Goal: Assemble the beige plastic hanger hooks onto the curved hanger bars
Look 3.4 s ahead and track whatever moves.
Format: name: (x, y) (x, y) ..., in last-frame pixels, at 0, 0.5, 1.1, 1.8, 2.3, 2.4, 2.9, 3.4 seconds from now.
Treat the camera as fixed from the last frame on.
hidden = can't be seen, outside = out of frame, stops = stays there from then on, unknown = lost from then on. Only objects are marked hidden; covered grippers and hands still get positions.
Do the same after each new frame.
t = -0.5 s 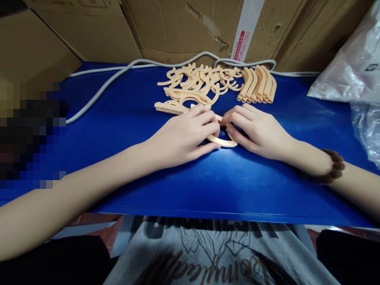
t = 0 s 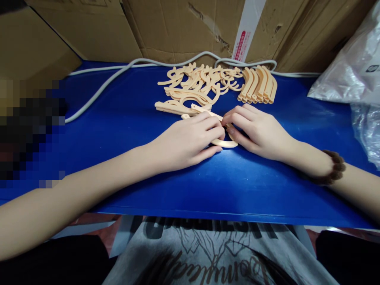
beige curved hanger bar: (217, 116) (216, 116) (217, 116) (216, 116) (216, 116) (216, 116) (227, 124) (227, 127)

